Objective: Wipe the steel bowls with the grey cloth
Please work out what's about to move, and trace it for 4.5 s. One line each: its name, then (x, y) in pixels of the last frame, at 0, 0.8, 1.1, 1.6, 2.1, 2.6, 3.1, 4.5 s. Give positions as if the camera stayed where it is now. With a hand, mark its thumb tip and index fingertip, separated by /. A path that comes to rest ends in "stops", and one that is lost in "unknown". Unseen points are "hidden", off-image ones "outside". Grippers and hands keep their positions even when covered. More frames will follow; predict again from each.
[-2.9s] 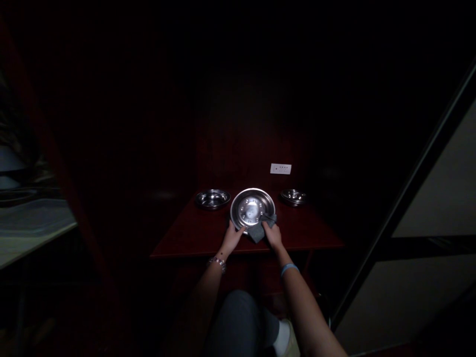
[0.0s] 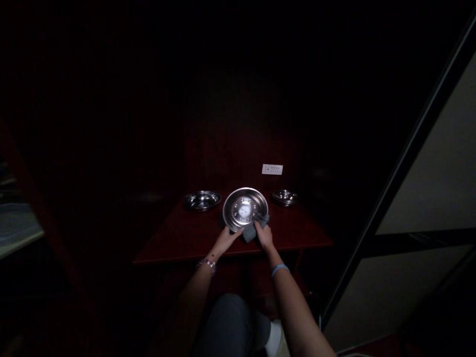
left hand: (242, 230)/(239, 221) (228, 220)/(229, 216) (237, 225)/(233, 218) (237, 226)/(229, 213) (230, 222)/(230, 215) (236, 225)/(226, 214) (238, 227)/(227, 214) (239, 227)/(234, 219)

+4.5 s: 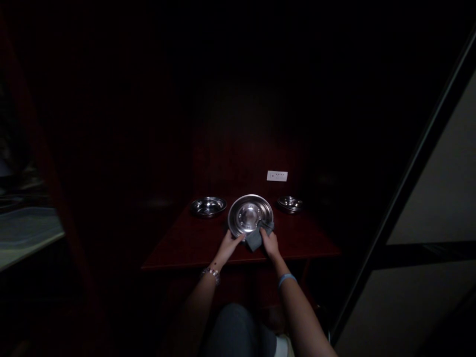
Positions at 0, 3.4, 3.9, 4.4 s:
large steel bowl: (251, 216) (244, 220) (243, 221) (244, 227)
grey cloth: hidden (259, 233) (268, 227) (278, 220)
left hand: (244, 234)/(240, 225) (234, 229)/(230, 222) (232, 229)/(229, 221) (228, 226)/(229, 222)

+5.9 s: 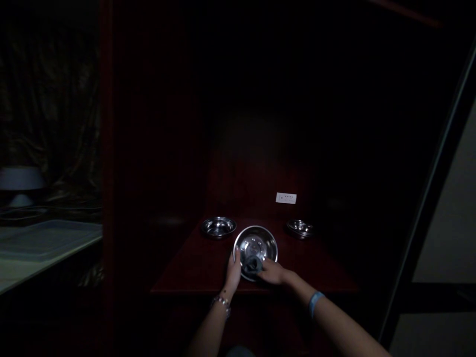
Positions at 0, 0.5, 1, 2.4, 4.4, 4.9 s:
grey cloth: (252, 266) (259, 251) (260, 254) (248, 263) (284, 263) (274, 261)
right hand: (256, 273)/(251, 270) (260, 266)/(254, 245) (257, 268)/(254, 258) (249, 267)/(246, 257) (295, 255)/(284, 265) (276, 254)/(276, 261)

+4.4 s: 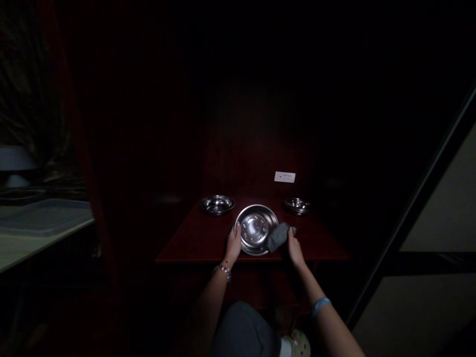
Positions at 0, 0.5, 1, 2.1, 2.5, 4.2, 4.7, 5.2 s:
right hand: (290, 229)/(279, 238) (272, 229)/(272, 235) (293, 227)/(280, 223) (287, 226)/(275, 226) (271, 231)/(269, 235) (289, 226)/(277, 224) unknown

